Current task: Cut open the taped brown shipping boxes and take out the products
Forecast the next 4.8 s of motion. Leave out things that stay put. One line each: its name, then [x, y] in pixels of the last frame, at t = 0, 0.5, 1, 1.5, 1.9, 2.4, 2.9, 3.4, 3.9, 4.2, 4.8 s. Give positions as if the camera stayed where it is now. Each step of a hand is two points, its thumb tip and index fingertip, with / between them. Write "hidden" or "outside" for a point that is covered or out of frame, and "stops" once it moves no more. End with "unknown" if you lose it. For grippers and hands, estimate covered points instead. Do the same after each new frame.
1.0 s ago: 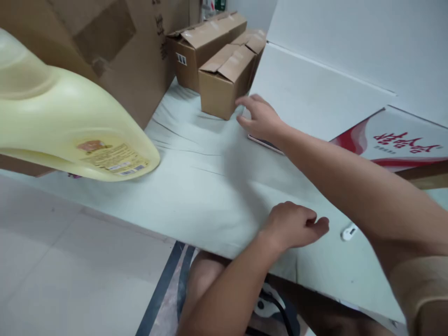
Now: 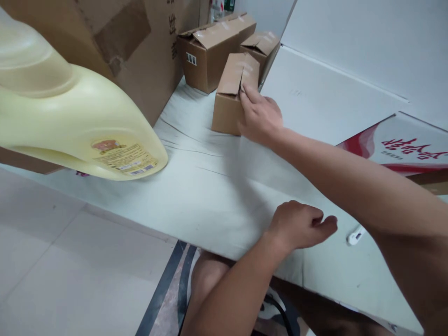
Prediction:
brown shipping box with clear tape: [234, 93] [283, 159] [339, 212] [336, 217] [331, 218] [328, 216] [331, 217] [337, 221] [341, 221] stops
white utility knife: [356, 236] [356, 236] [356, 236] [356, 236] [356, 236] [392, 219] outside outside outside outside outside
left hand: [336, 221]/[306, 229] [286, 189]/[276, 210] [340, 191]/[327, 165] [355, 210]/[331, 190] [333, 207]/[325, 192] [325, 207]/[327, 192] [331, 208]/[325, 192] [346, 214]/[334, 198] stops
right hand: [241, 122]/[235, 94] [323, 201]/[320, 171] [414, 257]/[393, 234] [423, 257]/[386, 237] [423, 244]/[402, 233] [368, 233]/[366, 234] outside outside [418, 260]/[409, 251] [415, 256]/[405, 249] outside

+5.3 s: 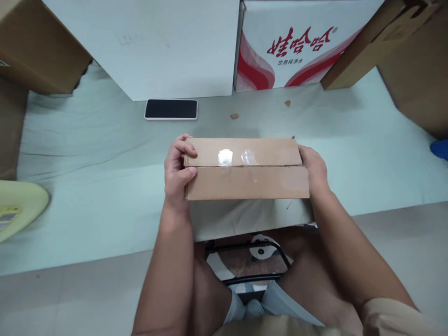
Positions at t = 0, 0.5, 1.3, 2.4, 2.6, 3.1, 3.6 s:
brown shipping box with clear tape: [246, 169] [250, 170] [255, 178] [230, 189] [232, 189] [222, 200] [221, 192]
white utility knife: [293, 138] [283, 138] stops
yellow COME ON product box: hidden [246, 171] [246, 171] [239, 183] [240, 184] [233, 188] [239, 180]
left hand: [196, 171]/[188, 160] [195, 164]/[176, 142] [185, 189]/[200, 181] [191, 199]/[202, 180] [191, 197]/[204, 179] [187, 195]/[201, 182] [187, 194]/[203, 179]
right hand: [291, 160]/[288, 151] [317, 174]/[303, 174] unknown

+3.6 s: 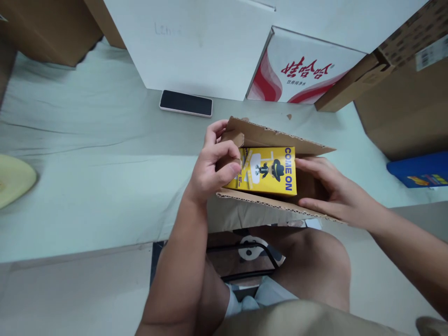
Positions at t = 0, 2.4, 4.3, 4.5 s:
brown shipping box with clear tape: [273, 171] [136, 130] stops
yellow COME ON product box: [265, 171] [301, 185] [331, 52] [331, 127]
left hand: [240, 171]/[234, 166] [232, 167]/[223, 168] [291, 81]/[284, 55] [273, 156]/[263, 146]
right hand: [297, 201]/[291, 163] [324, 196]/[313, 160] [303, 102]/[311, 72] [329, 142]/[318, 135]

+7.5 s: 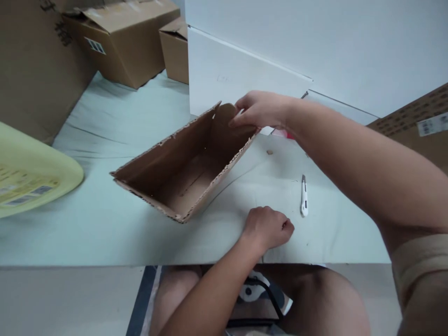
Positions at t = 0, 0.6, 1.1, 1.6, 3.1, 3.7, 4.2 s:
brown shipping box with clear tape: [193, 166] [382, 180] [383, 166] [383, 156] hidden hidden [369, 157]
brown shipping box with white label: [126, 42] [126, 42] [126, 42] [126, 42] [134, 47] [149, 68] [255, 179]
left hand: [286, 224]/[281, 229] [288, 222]/[282, 234] [293, 218]/[284, 231] [293, 216]/[284, 222] [212, 187]/[195, 193] [192, 175]/[173, 191] [141, 172]/[151, 194]
right hand: [228, 120]/[234, 125] [406, 220]/[409, 214] unknown

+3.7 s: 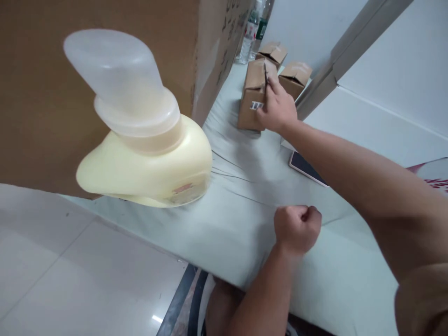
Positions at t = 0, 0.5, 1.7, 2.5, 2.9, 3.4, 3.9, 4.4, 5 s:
brown shipping box with white label: [256, 95] [363, 230] [353, 243] [419, 276] [424, 277] [428, 278] [434, 280] [393, 260] [434, 293]
left hand: [311, 211]/[300, 225] [294, 206]/[294, 226] outside/[407, 237] outside/[440, 260] outside/[438, 259] outside/[438, 259] outside/[437, 255] outside/[417, 237] outside/[447, 263]
right hand: [257, 107]/[258, 90] outside outside outside outside outside outside outside outside

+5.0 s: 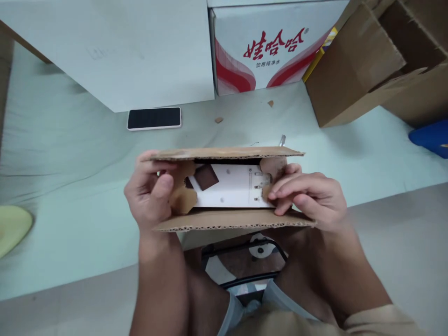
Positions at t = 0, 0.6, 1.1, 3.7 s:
brown shipping box with white label: [230, 189] [243, 200] [240, 199] [57, 158]
white Super Meal product box: [227, 186] [227, 186] [228, 190] [266, 188]
left hand: [170, 177]/[172, 173] [188, 208]/[200, 181] [182, 218]/[174, 181] unknown
right hand: [292, 199]/[272, 203] [330, 208]/[326, 220] [278, 215]/[273, 185] [314, 176]/[307, 137]

